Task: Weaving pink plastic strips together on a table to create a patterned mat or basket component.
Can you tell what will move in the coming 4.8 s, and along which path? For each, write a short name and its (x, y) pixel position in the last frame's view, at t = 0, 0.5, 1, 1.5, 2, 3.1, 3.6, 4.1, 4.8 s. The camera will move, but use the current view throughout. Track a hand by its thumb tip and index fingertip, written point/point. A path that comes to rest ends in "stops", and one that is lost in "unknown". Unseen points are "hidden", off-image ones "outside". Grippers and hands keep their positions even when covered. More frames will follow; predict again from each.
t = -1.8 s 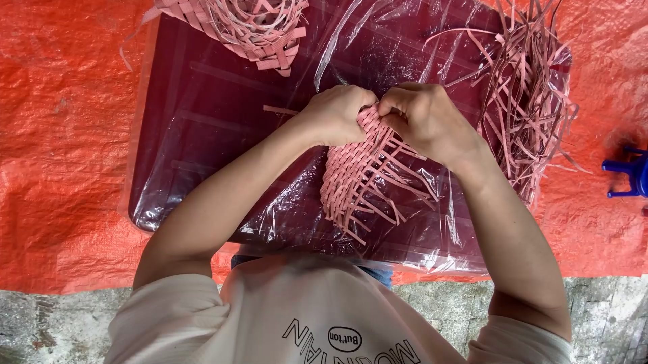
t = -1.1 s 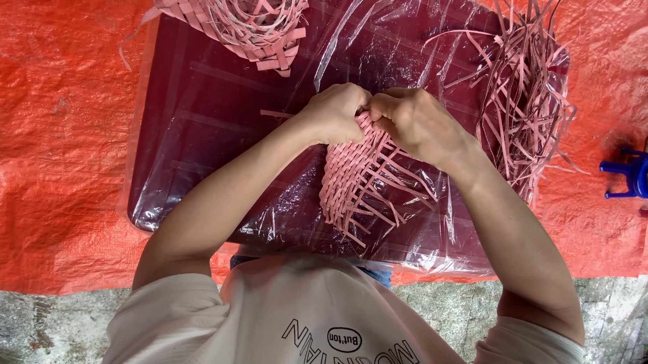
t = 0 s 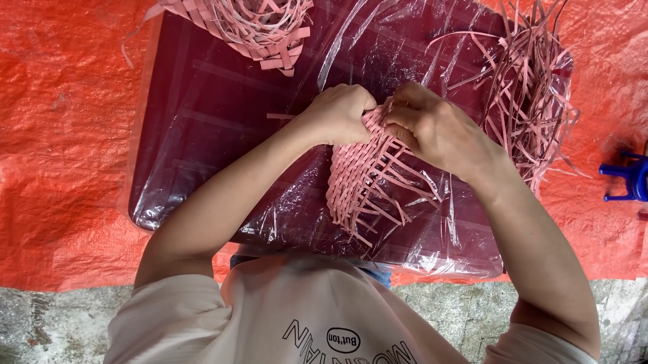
left hand: (355, 137)/(354, 130) (358, 139)/(353, 131) (356, 137)/(352, 131) (356, 139)/(353, 132) (356, 139)/(349, 130) (357, 141)/(352, 134) (357, 144)/(355, 139) (355, 134)/(358, 134) (377, 146)/(369, 138)
right hand: (386, 137)/(387, 129) (394, 119)/(404, 135) (393, 126)/(403, 143) (392, 126)/(400, 140) (390, 125)/(394, 134) (379, 131)/(391, 134) (356, 159)/(384, 139) (369, 149)/(369, 149) (407, 110)/(411, 113)

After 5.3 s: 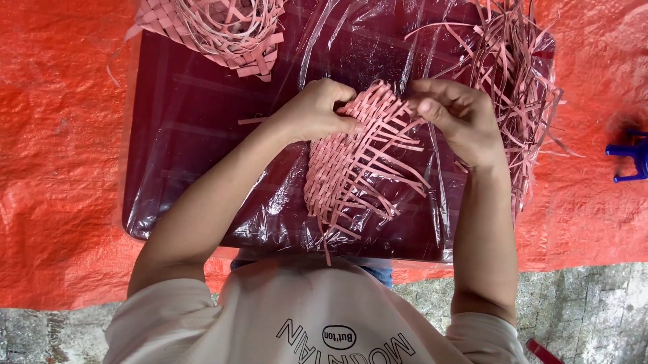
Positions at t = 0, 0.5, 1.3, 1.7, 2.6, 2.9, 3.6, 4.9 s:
partly woven pink panel with loose strip ends: (349, 155) (342, 155) (340, 156) (340, 148) (346, 154) (345, 155) (339, 144) (359, 151)
left hand: (362, 127)/(339, 121) (369, 125)/(365, 88) (370, 121)/(389, 91) (366, 99)/(374, 77) (375, 106)/(376, 93) (374, 98)/(371, 92) (343, 76)/(342, 70) (361, 168)/(382, 137)
right hand: (421, 109)/(413, 89) (400, 116)/(405, 96) (385, 108)/(392, 95) (410, 103)/(414, 98) (374, 108)/(390, 81) (365, 109)/(385, 75) (339, 150)/(352, 118) (390, 140)/(384, 136)

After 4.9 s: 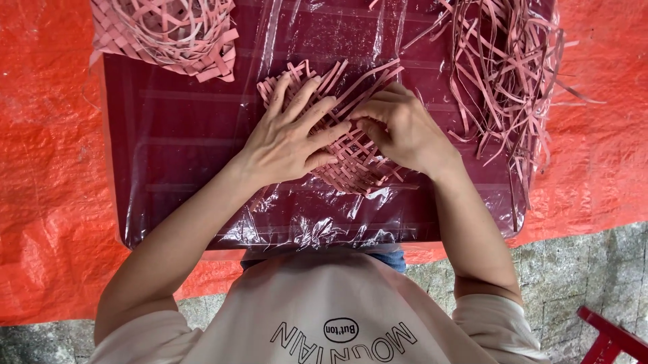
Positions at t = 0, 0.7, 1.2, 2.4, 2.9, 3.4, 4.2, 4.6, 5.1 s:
partly woven pink panel with loose strip ends: (330, 142) (327, 144) (322, 137) (316, 135) (308, 138) (315, 136) (330, 73) (321, 75) (315, 73)
left hand: (336, 158)/(353, 122) (333, 181)/(355, 123) (336, 150)/(327, 67) (276, 73)/(277, 62) (263, 64)/(262, 65) (281, 76)/(261, 43) (355, 143)/(350, 137) (346, 139)/(339, 140) (342, 138)/(338, 137)
right hand: (358, 125)/(351, 122) (403, 171)/(398, 155) (381, 173)/(401, 124) (373, 168)/(416, 106) (374, 168)/(426, 107) (384, 156)/(424, 102) (402, 152)/(407, 127) (371, 185)/(380, 146) (359, 191)/(362, 175)

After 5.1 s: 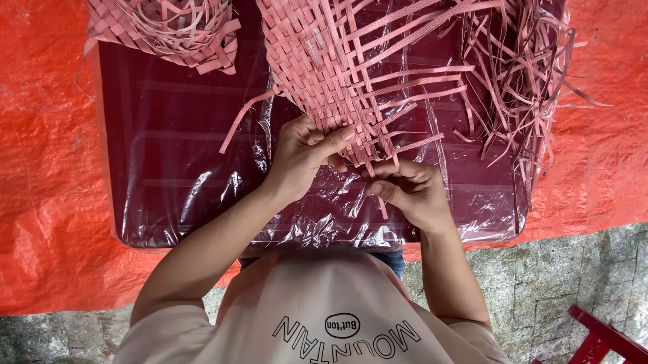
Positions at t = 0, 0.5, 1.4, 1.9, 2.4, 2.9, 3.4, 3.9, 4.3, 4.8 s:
partly woven pink panel with loose strip ends: (322, 67) (314, 66) (316, 109) (394, 79) (368, 88) (359, 71) (349, 50) (341, 50) (328, 50) (315, 49)
left hand: (349, 135)/(344, 133) (347, 134)/(346, 130) (327, 159)/(342, 138) (320, 188)/(365, 145) (320, 158)/(328, 134) (342, 154)/(347, 132) (334, 144)/(338, 123) (346, 137)/(346, 119) (339, 136)/(341, 124) (348, 147)/(340, 142)
right hand: (364, 189)/(368, 173) (366, 178)/(369, 169) (350, 232)/(347, 228) (375, 193)/(362, 194) (373, 187)/(408, 158) (363, 163)/(372, 157) (371, 157)/(365, 160) (364, 143)/(362, 150) (354, 145)/(358, 157) (353, 134)/(353, 147)

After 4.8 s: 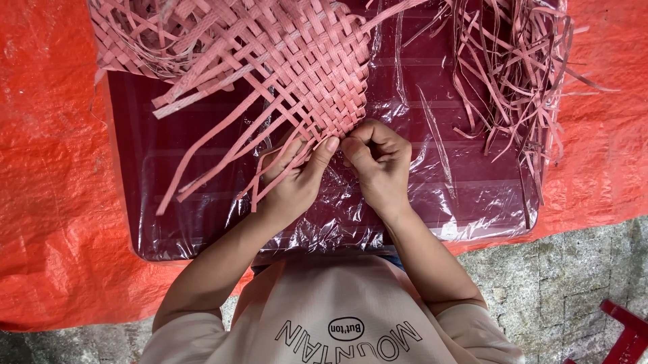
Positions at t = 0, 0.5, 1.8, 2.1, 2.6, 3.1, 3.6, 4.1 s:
partly woven pink panel with loose strip ends: (302, 59) (291, 59) (290, 60) (300, 60) (318, 61) (316, 64) (333, 65) (391, 43)
left hand: (341, 150)/(334, 146) (342, 147)/(337, 141) (322, 131)/(328, 130) (323, 134)/(329, 135) (327, 145)/(332, 145) (336, 140)/(343, 143) (349, 148)/(356, 147) (328, 153)/(315, 81)
right hand: (345, 137)/(346, 150) (341, 131)/(345, 145) (338, 136)/(345, 142) (347, 144)/(353, 145) (345, 144)/(378, 139) (351, 153)/(380, 138) (370, 131)/(393, 107) (423, 142)/(417, 118)

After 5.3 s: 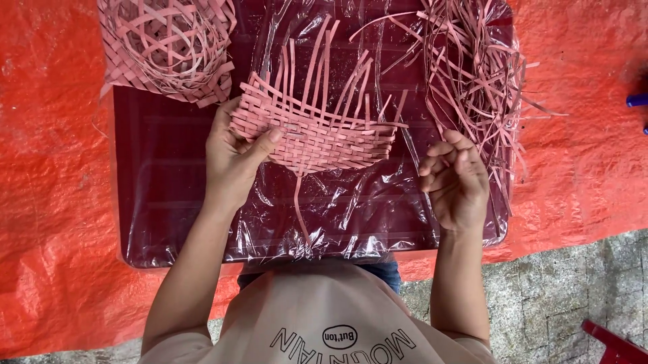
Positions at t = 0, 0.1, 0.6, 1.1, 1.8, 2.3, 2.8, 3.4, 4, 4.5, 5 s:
partly woven pink panel with loose strip ends: (314, 135) (316, 136) (322, 140) (313, 145) (296, 149) (295, 147) (293, 144) (290, 143) (289, 143) (287, 146) (284, 147)
left hand: (271, 129)/(248, 100) (275, 131)/(251, 100) (282, 138)/(262, 103) (265, 144)/(270, 131) (268, 143)/(262, 124) (266, 141)/(258, 121) (262, 141)/(256, 124) (259, 138)/(250, 120) stops
right hand: (463, 154)/(448, 135) (447, 154)/(441, 133) (415, 155)/(415, 129) (393, 155)/(393, 132) (376, 153)/(374, 139) (395, 151)/(395, 124) (477, 150)/(477, 151) (418, 151)/(416, 149) (412, 152)/(411, 150) (411, 154)/(410, 150) (453, 167)/(452, 164)

